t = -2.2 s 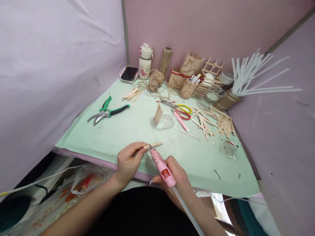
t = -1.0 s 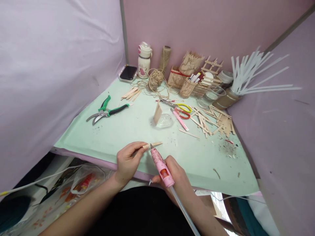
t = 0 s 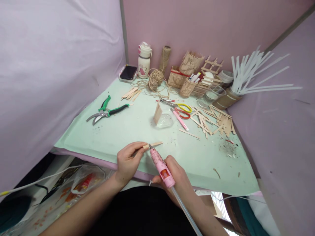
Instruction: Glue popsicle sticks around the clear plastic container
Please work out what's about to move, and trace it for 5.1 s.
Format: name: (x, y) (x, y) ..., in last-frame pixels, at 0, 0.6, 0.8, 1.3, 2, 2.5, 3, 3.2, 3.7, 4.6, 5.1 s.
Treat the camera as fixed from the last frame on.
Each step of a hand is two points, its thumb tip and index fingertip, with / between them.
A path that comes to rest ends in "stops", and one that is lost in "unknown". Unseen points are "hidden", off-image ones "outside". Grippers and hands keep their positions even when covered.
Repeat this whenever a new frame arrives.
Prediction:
pink hot glue gun: (162, 168) (165, 166) (164, 167) (165, 166) (163, 169) (165, 166) (169, 162) stops
right hand: (153, 171)/(164, 173) (156, 169)/(167, 171) (155, 171)/(166, 173) (156, 169)/(167, 171) (154, 171)/(165, 173) (157, 169)/(168, 171) (161, 167)/(172, 170) (162, 166)/(172, 170) stops

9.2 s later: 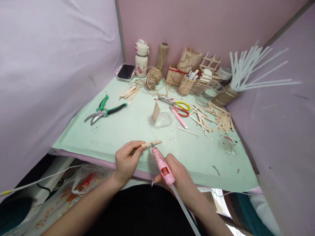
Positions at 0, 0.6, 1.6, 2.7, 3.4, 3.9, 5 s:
pink hot glue gun: (163, 167) (166, 161) (164, 164) (175, 157) (173, 155) (173, 155) hidden
right hand: (161, 176)/(168, 172) (160, 167)/(170, 167) (155, 167)/(166, 169) (170, 157)/(161, 149) (167, 157)/(159, 150) (166, 157)/(159, 150) unknown

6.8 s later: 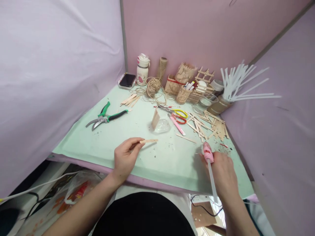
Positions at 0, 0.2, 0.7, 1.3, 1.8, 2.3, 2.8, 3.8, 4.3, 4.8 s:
pink hot glue gun: (207, 153) (211, 156) (207, 159) (206, 158) (208, 157) (198, 165) (196, 162) (195, 161) (196, 159) (196, 157)
wooden popsicle stick: (149, 141) (150, 132) (151, 127) (151, 135) (159, 148) (164, 153) (165, 153) (166, 153) stops
left hand: (142, 143)/(143, 141) (146, 132)/(146, 131) (150, 127)/(151, 126) (143, 135)/(145, 133) (146, 155)/(155, 153) (150, 168)/(162, 166) (151, 170)/(162, 168) (152, 171)/(166, 168) stops
right hand: (205, 154)/(207, 161) (209, 157)/(215, 162) (208, 160)/(219, 155) (201, 155)/(206, 150) (206, 161)/(207, 160) (194, 165)/(188, 178) (192, 162)/(184, 172) (191, 161)/(191, 176) (193, 158)/(192, 173) (192, 156)/(192, 171)

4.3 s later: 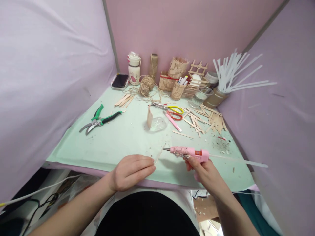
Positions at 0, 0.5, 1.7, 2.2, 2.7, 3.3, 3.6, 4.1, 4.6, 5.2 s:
pink hot glue gun: (192, 155) (192, 153) (207, 160) (205, 157) stops
wooden popsicle stick: (159, 153) (160, 153) (145, 124) (149, 117) hidden hidden hidden (152, 119) (149, 123) (150, 125)
clear plastic container with popsicle sticks glued on: (156, 123) (156, 123) (156, 123) (156, 123) (156, 123) (156, 123) (156, 123) (153, 123) (151, 123) (148, 123)
left hand: (146, 172)/(160, 168) (145, 173)/(159, 170) (145, 124)/(147, 123) (150, 121)/(153, 118) (150, 122)/(153, 118) (152, 122)/(153, 119) (151, 122)/(152, 120) (150, 122)/(153, 121) (141, 119)/(150, 106) (147, 120)/(148, 123)
right hand: (188, 154)/(189, 170) (187, 152)/(189, 167) (207, 163)/(213, 154) (164, 121)/(164, 118) (156, 123)/(155, 119) (156, 123)/(155, 121) (155, 123)/(155, 121) (152, 119)/(154, 122) (165, 125)/(159, 129) (153, 130)/(155, 133)

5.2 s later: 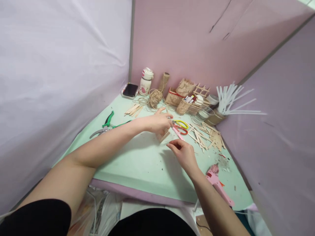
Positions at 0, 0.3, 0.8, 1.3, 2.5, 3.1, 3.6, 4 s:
left hand: (161, 132)/(162, 135) (165, 133)/(163, 134) (165, 135)/(163, 134) (166, 135)/(164, 134) (166, 135)/(163, 134) (166, 135)/(163, 136) (169, 135)/(165, 136) (169, 135)/(167, 137)
right hand: (169, 143)/(169, 146) (170, 140)/(169, 143) (172, 141)/(169, 144) (172, 141)/(169, 144) (177, 135)/(174, 137) stops

